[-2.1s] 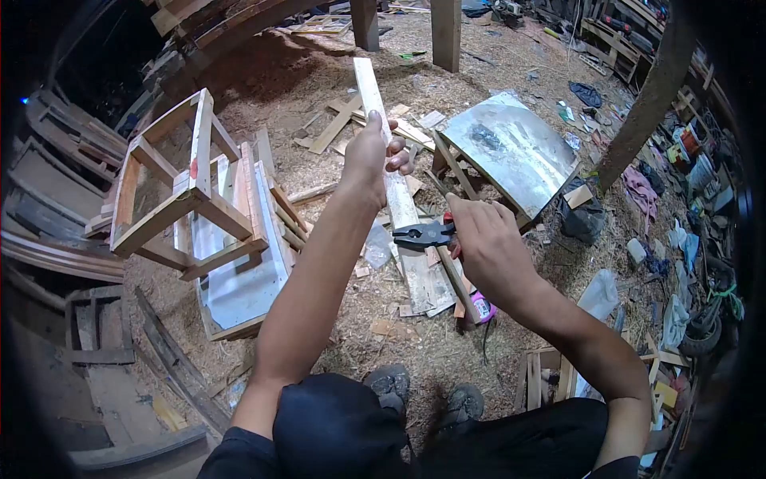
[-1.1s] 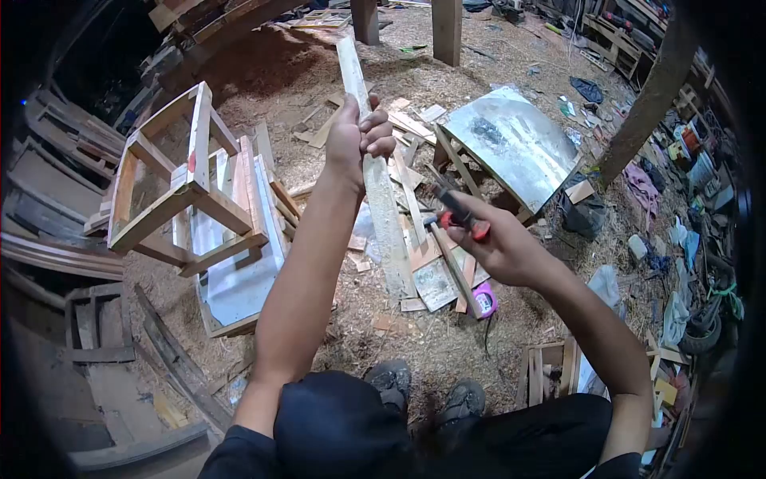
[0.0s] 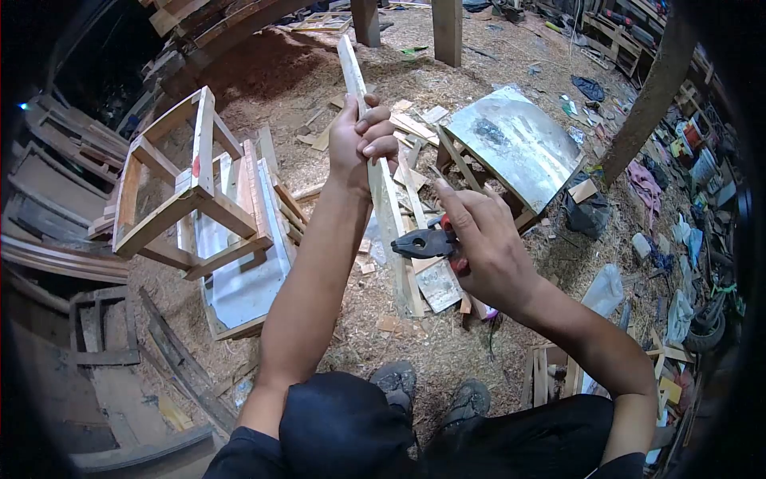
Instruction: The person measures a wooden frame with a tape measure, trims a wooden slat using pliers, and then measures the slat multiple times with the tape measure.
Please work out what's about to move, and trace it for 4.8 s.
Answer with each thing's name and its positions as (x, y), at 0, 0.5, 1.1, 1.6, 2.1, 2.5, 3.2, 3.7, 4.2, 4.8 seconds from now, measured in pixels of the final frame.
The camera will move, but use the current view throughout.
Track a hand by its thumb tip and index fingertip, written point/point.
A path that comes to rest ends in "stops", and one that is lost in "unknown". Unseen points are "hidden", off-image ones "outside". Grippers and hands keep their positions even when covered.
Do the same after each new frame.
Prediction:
pale wooden slat: (379, 175) (382, 175) (390, 179) (399, 188) (387, 171) (392, 145) (493, 72) (477, 81) (506, 151) (518, 217)
red-handled pliers: (443, 243) (439, 243) (437, 257) (445, 259) (472, 217) (490, 210) (597, 85) (555, 78) (573, 109) (585, 116)
left hand: (349, 93)/(369, 95) (353, 97)/(375, 99) (365, 90)/(389, 90) (380, 94)/(398, 101) (359, 92)/(383, 105) (347, 102)/(382, 112) (505, 69)/(498, 63) (498, 21)/(490, 32) (562, 46)/(512, 38) (590, 112)/(558, 89)
right hand: (455, 246)/(442, 188) (455, 246)/(448, 202) (445, 253)/(438, 201) (445, 255)/(441, 219) (452, 224)/(447, 217) (465, 228)/(466, 219) (585, 75)/(594, 65) (550, 54)/(537, 58) (564, 123)/(562, 78) (591, 147)/(594, 66)

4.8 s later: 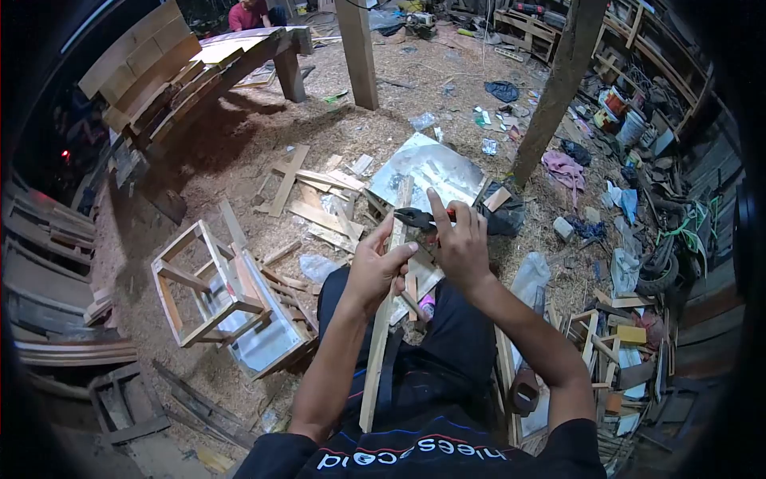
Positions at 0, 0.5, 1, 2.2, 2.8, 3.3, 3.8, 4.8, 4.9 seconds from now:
pale wooden slat: (385, 299) (371, 305) (378, 294) (388, 299) (376, 297) (371, 260) (369, 249) (367, 232) (357, 225)
red-handled pliers: (431, 223) (421, 251) (457, 236) (442, 258) (430, 298) (412, 261) (402, 270) stops
wooden-handled hammer: (410, 303) (410, 303) (410, 303) (410, 303) (410, 303) (410, 303) (410, 303) (396, 280) (389, 266)
left hand: (417, 243)/(410, 218) (408, 264)/(390, 224) (386, 235)/(392, 245) (369, 248)/(399, 254) (367, 301)/(384, 296) (369, 247)/(374, 253) (367, 231)/(370, 236) (354, 215)/(367, 220) (345, 206)/(358, 213)
right hand: (441, 234)/(435, 192) (419, 264)/(406, 237) (449, 231)/(440, 226) (437, 251)/(427, 247) (423, 292)/(418, 291) (403, 262)/(407, 257) (403, 278)/(411, 270) (392, 274)/(394, 277) (390, 265)/(393, 269)

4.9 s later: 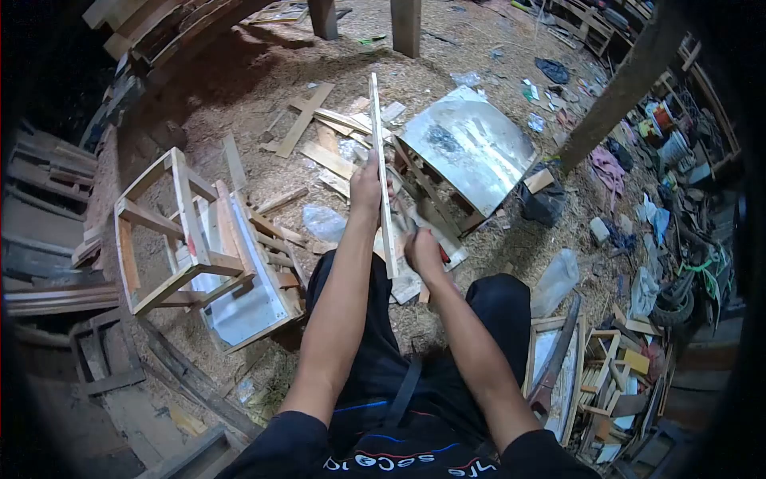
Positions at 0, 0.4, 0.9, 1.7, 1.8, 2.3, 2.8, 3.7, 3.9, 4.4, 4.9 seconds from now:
pale wooden slat: (383, 176) (376, 162) (378, 163) (378, 162) (377, 158) (379, 152) (416, 154) (426, 167) (427, 160) (399, 130) (411, 134)
wooden-handled hammer: (414, 236) (387, 198) (395, 203) (453, 214) (474, 214) (467, 217) (485, 192) (489, 178) stops
teal and pink tape measure: (446, 292) (446, 292) (446, 292) (446, 292) (446, 292) (446, 292) (446, 292) (439, 295) (437, 299) (420, 290) (437, 198)
left hand: (371, 149)/(386, 161) (364, 135)/(382, 149) (368, 135)/(390, 151) (359, 139)/(372, 148) (364, 143)/(374, 148) (385, 151)/(386, 150) (427, 183)/(426, 176) (433, 197)/(435, 185) (434, 195)/(436, 180) (412, 161)/(411, 153) (426, 159)/(429, 172)
right hand: (413, 233)/(414, 238) (421, 246)/(419, 243) (434, 247)/(431, 236) (432, 225)/(435, 226) (453, 213)/(455, 214) (450, 211)/(453, 211) (477, 202)/(485, 191) (450, 268)/(448, 267) (438, 279)/(441, 280) (423, 277)/(426, 278) (456, 173)/(449, 182)

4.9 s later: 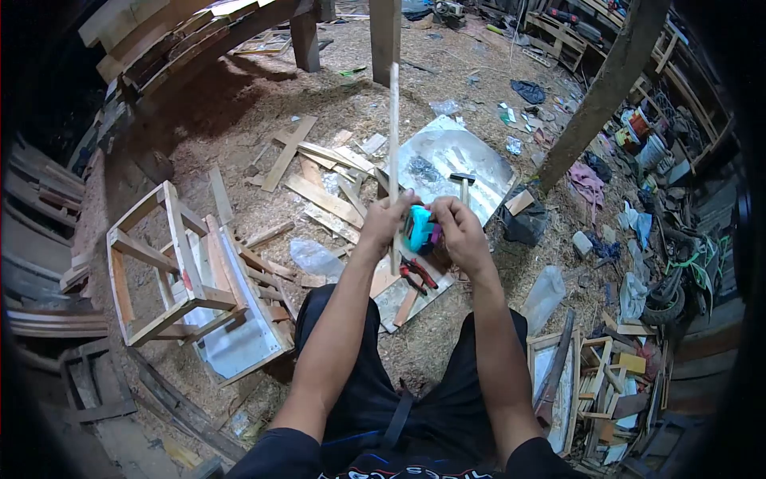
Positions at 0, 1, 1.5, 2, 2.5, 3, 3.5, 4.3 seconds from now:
pale wooden slat: (394, 168) (447, 156) (356, 167) (338, 174) (353, 183) (392, 219) (402, 192) (403, 197)
teal and pink tape measure: (421, 229) (444, 233) (454, 259) (432, 257) (448, 239) (463, 230) (439, 274) (433, 277)
left hand: (409, 191)/(412, 204) (440, 219)/(436, 214) (382, 182)/(383, 184) (368, 169)/(392, 173) (423, 197)/(418, 191) (420, 214)/(414, 200) (395, 173)/(415, 187) (395, 174)/(415, 181)
right hand: (439, 204)/(432, 212) (433, 238)/(440, 216) (439, 255)/(440, 253) (444, 222)/(427, 227) (473, 215)/(456, 215) (477, 203)/(462, 209) (433, 239)/(427, 249) (422, 243)/(417, 258)

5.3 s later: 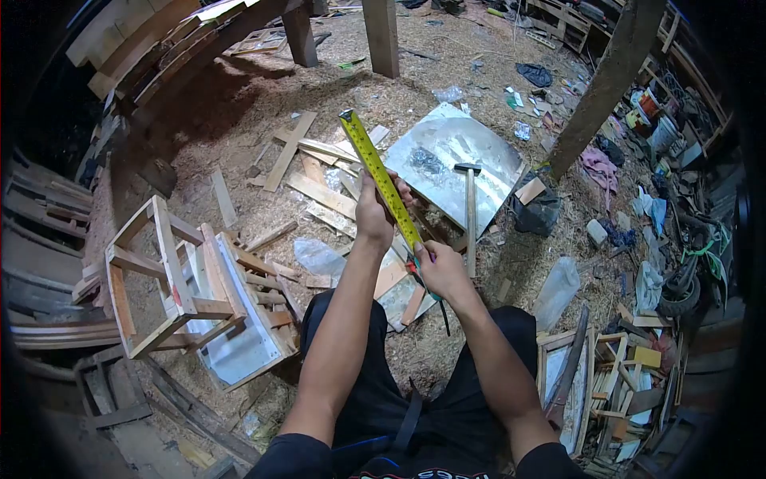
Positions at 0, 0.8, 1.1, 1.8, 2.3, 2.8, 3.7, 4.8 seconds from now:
pale wooden slat: (383, 189) (362, 192) (364, 187) (367, 190) (372, 180) (370, 186) (359, 190) (311, 462)
teal and pink tape measure: (431, 273) (439, 261) (443, 258) (443, 263) (438, 267) (437, 286) (441, 260) outside
left hand: (363, 172)/(394, 175) (338, 166)/(362, 171) (344, 165)/(365, 170) (332, 167)/(354, 170) (341, 164)/(369, 157) (358, 166)/(373, 161) (345, 166)/(360, 164) (313, 433)/(324, 432)
right hand: (419, 243)/(423, 250) (431, 247)/(443, 246) (432, 246)/(445, 250) (433, 248)/(447, 241) (429, 253)/(440, 252) (423, 260)/(432, 260) (428, 253)/(443, 253) (428, 450)/(442, 456)

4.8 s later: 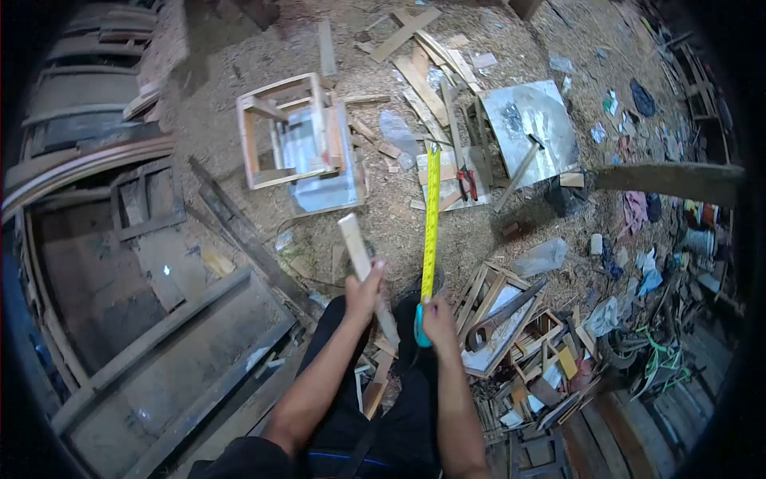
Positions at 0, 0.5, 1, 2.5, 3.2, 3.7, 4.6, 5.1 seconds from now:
pale wooden slat: (369, 281) (275, 293) (271, 277) (294, 281) (298, 303) (295, 299) stops
teal and pink tape measure: (424, 325) (341, 315) (330, 252) (332, 235) stops
left hand: (380, 264)/(383, 265) (277, 274)/(282, 273) (274, 259)/(279, 259) (299, 263)/(304, 264) (304, 287)/(307, 287) (300, 281)/(304, 281) stops
right hand: (427, 299)/(429, 307) (337, 290)/(346, 296) (324, 229)/(337, 237) (326, 205)/(336, 214) (325, 204)/(332, 213) stops

